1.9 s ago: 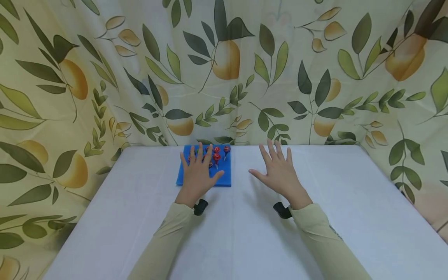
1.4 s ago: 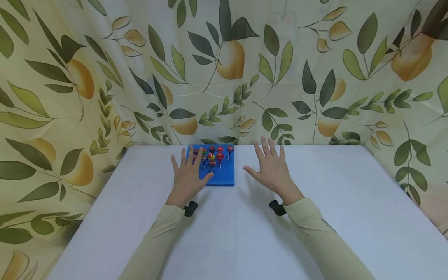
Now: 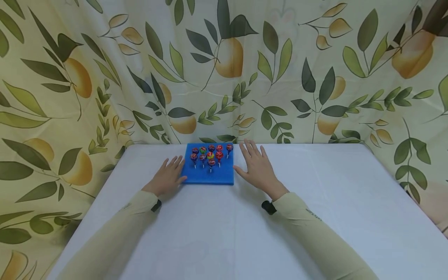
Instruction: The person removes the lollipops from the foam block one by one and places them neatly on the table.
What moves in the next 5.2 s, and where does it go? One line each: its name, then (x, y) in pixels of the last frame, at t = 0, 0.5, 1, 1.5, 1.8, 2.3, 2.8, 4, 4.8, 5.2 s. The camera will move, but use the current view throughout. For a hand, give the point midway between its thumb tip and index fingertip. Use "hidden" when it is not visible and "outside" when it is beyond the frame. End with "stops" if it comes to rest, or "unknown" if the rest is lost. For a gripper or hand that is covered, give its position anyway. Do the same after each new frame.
purple-wrapped lollipop: (230, 149) (230, 149) (230, 149) (230, 149) (230, 149) (230, 149) (228, 150) (250, 148) (261, 161) (258, 164)

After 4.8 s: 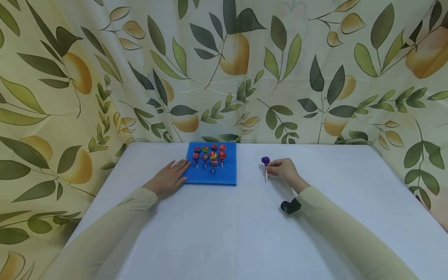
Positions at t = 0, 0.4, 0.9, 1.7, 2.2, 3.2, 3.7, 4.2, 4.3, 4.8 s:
purple-wrapped lollipop: (266, 163) (262, 165) (256, 165) (251, 165) stops
right hand: (274, 167) (272, 169) (265, 169) (260, 170) (261, 170) (266, 164) (255, 160) (243, 154) (241, 155) (236, 157)

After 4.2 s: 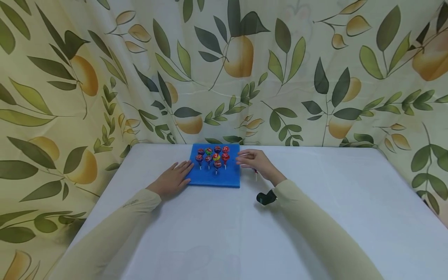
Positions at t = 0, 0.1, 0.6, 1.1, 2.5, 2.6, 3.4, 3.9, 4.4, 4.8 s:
red-wrapped lollipop: (225, 158) (225, 158) (225, 158) (225, 158) (225, 160) (225, 160) (228, 156) (230, 153) (234, 150) (242, 151)
right hand: (246, 156) (244, 157) (239, 159) (237, 161) (233, 165) (233, 165) (235, 160) (236, 156) (240, 153) (249, 155)

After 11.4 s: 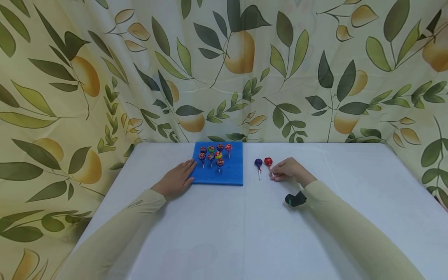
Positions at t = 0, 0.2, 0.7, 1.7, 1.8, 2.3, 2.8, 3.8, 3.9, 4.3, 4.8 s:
right hand: (279, 172) (280, 171) (277, 173) (278, 172) (278, 172) (279, 170) (276, 169) (253, 158) (250, 158) (243, 157) (233, 158)

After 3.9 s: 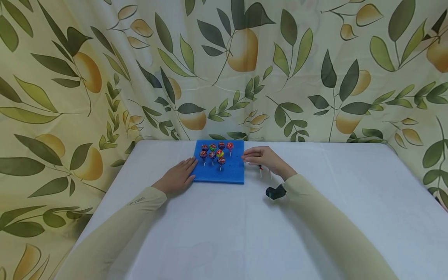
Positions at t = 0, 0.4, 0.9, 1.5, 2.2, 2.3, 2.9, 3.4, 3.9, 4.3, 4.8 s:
purple and red wrapped lollipop: (221, 162) (221, 162) (221, 162) (221, 161) (222, 159) (222, 157) (230, 153) (245, 152) (262, 152) (274, 154) (282, 159)
right hand: (252, 157) (244, 155) (235, 157) (230, 160) (229, 157) (230, 156) (239, 151) (254, 149) (271, 150) (283, 152) (289, 155)

